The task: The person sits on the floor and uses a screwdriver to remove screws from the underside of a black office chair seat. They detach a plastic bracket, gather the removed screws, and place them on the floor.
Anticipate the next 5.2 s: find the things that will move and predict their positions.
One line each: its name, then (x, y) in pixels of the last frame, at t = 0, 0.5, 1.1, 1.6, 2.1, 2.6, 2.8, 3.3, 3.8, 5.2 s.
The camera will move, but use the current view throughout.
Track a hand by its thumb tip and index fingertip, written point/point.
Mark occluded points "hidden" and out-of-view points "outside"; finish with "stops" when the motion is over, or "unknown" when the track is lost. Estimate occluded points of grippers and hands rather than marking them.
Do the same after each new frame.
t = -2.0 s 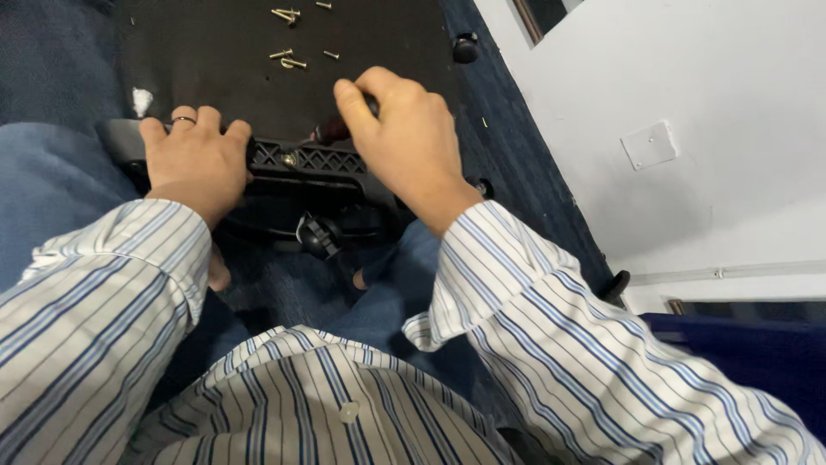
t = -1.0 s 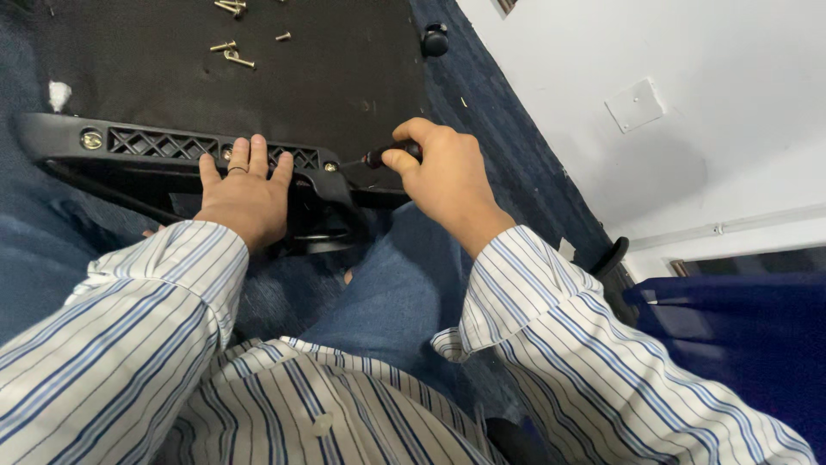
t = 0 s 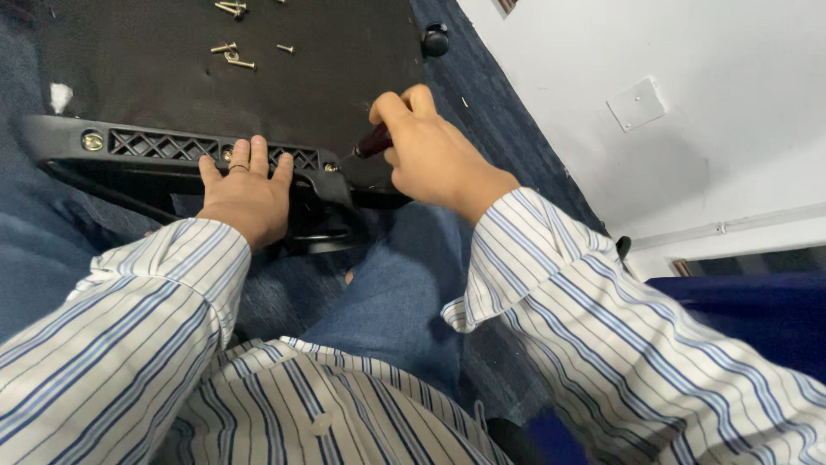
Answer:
red and black screwdriver: (374, 142) (358, 138) (352, 138) (353, 148) (350, 155) (358, 135) (358, 142) (365, 140) (378, 135) (361, 146)
right hand: (389, 152)/(377, 119) (362, 140)/(368, 107) (357, 139)/(368, 104) (357, 121)/(386, 129) (340, 143)/(361, 123) (366, 142)/(365, 110) (353, 133)/(373, 122) (384, 152)/(389, 128) (386, 146)/(391, 110) (363, 142)/(388, 133)

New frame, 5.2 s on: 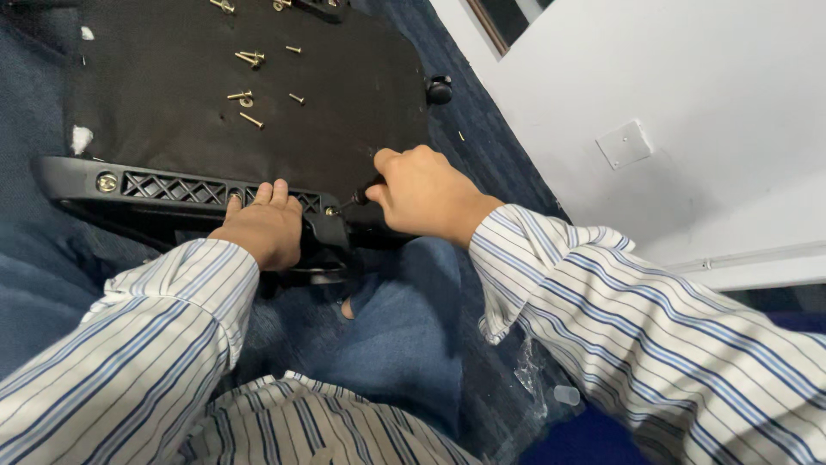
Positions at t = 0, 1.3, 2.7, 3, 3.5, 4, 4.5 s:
red and black screwdriver: (366, 191) (358, 189) (362, 184) (368, 174) (365, 184) (373, 174) (367, 174)
left hand: (283, 242)/(291, 198) (291, 245)/(289, 197) (313, 196)/(278, 214) (315, 207)/(291, 220) (313, 212)/(266, 239) (316, 210)/(269, 237) (319, 217)/(300, 232)
right hand: (368, 188)/(391, 178) (360, 166)/(385, 170) (357, 173)/(378, 161) (371, 174)/(388, 151) (376, 192)/(379, 173) (387, 186)/(380, 149) (376, 173)/(388, 165)

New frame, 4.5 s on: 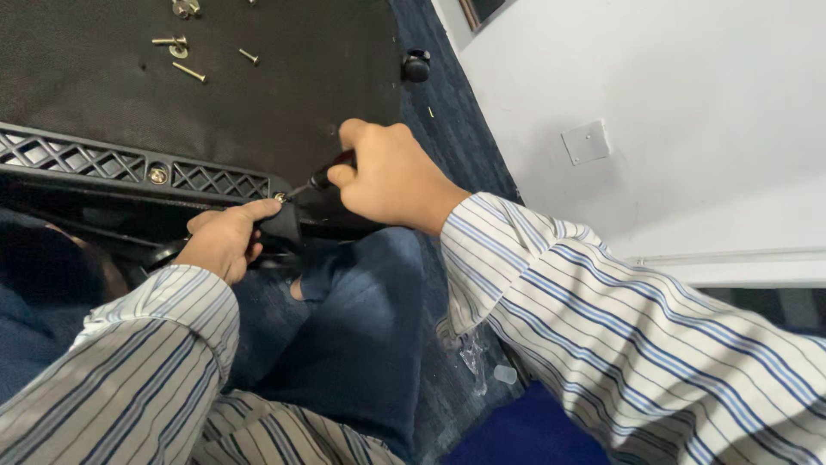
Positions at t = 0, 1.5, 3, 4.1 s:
red and black screwdriver: (330, 173) (313, 189) (317, 184) (312, 201)
left hand: (274, 206)/(250, 221) (269, 213)/(235, 234) (260, 206)/(235, 222) (263, 211)/(245, 224)
right hand: (341, 174)/(356, 165) (328, 202)/(341, 179) (342, 197)/(335, 160) (338, 222)/(335, 193)

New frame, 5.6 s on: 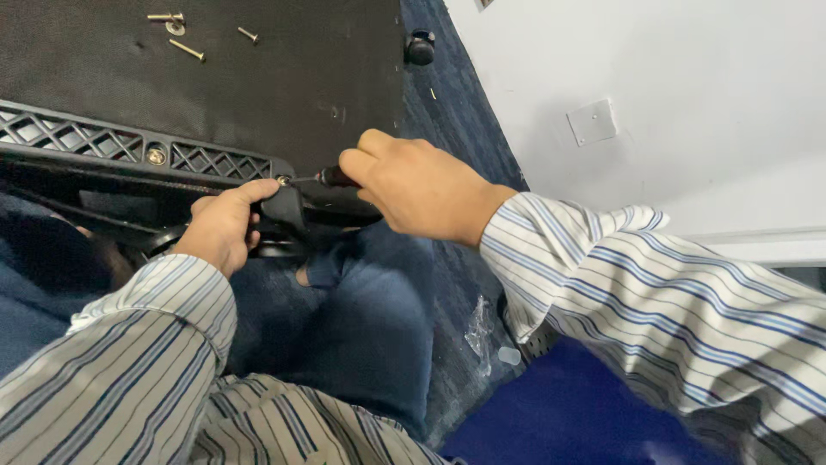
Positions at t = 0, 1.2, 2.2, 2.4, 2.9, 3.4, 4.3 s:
red and black screwdriver: (336, 176) (331, 175) (320, 169) (317, 167) (342, 185) (339, 210) (355, 210)
left hand: (273, 186)/(254, 199) (269, 185)/(248, 196) (269, 182)/(255, 195) (269, 184)/(255, 199) (243, 189)/(239, 200) (202, 200)/(197, 207) (180, 152)/(134, 125)
right hand: (362, 198)/(361, 175) (339, 187)/(349, 173) (328, 167)/(341, 163) (324, 147)/(339, 151) (353, 179)/(367, 166) (371, 221)/(361, 234) (343, 243)/(349, 231)

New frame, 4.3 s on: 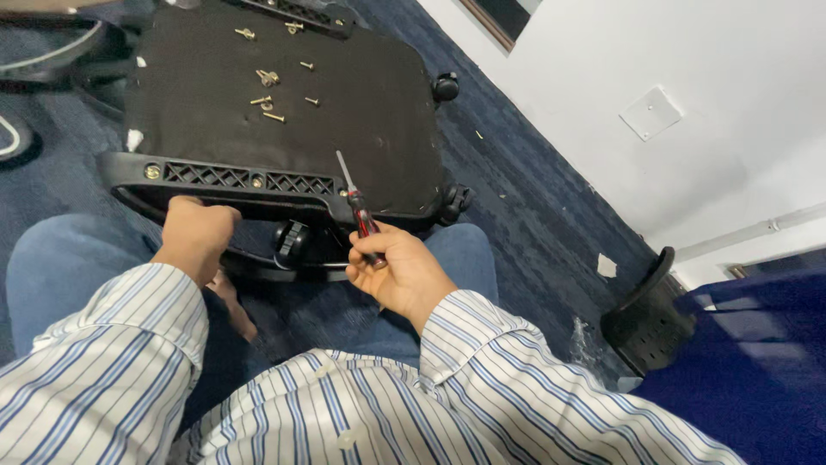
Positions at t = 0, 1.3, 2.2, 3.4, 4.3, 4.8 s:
red and black screwdriver: (359, 211) (368, 200) (369, 188) (269, 194) (201, 180) (219, 183)
black office chair seat: (281, 110) (273, 70) (263, 74) (282, 160) stops
bunch of brass screws: (272, 92) (272, 92) (272, 92) (272, 92) (272, 92) (316, 214)
left hand: (234, 215)/(201, 207) (201, 204)/(183, 172) (225, 214)/(202, 189) (291, 168)/(285, 169) (200, 188)/(198, 170) (224, 204)/(217, 170)
right hand: (356, 239)/(360, 230) (347, 219)/(348, 223) (347, 207)/(350, 213) (311, 214)/(323, 200) (290, 221)/(332, 172) (292, 220)/(321, 174)

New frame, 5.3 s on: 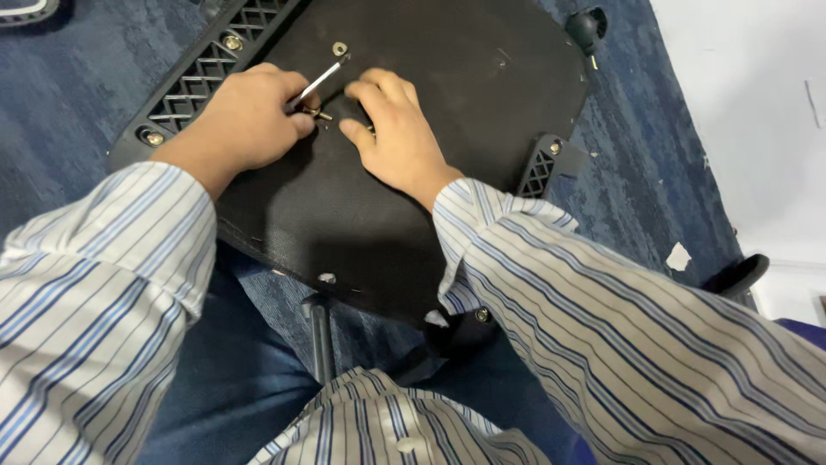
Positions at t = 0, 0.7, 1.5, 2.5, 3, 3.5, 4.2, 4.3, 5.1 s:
red and black screwdriver: (287, 108) (308, 148) (367, 108) (417, 91) (411, 50) (374, 27) (421, 11) (428, 13) (421, 66)
bunch of brass screws: (374, 129) (424, 148) (477, 167) (464, 173) (466, 166) (474, 159) (479, 176) (480, 175) (468, 161)
single brass screw: hidden hidden hidden (434, 43) hidden hidden hidden hidden (456, 75)
left hand: (310, 124)/(305, 108) (334, 152)/(320, 138) (393, 119)/(392, 86) (419, 107)/(412, 94) (422, 61)/(425, 38) (386, 45)/(400, 25) (414, 27)/(433, 1) (422, 28)/outside (449, 83)/(448, 75)
right hand: (346, 128)/(353, 94) (395, 113)/(402, 140) (488, 124)/(477, 132) (466, 125)/(456, 132) (477, 119)/(461, 137) (484, 113)/(466, 133) (482, 130)/(464, 147) (482, 129)/(464, 146) (493, 117)/(463, 125)

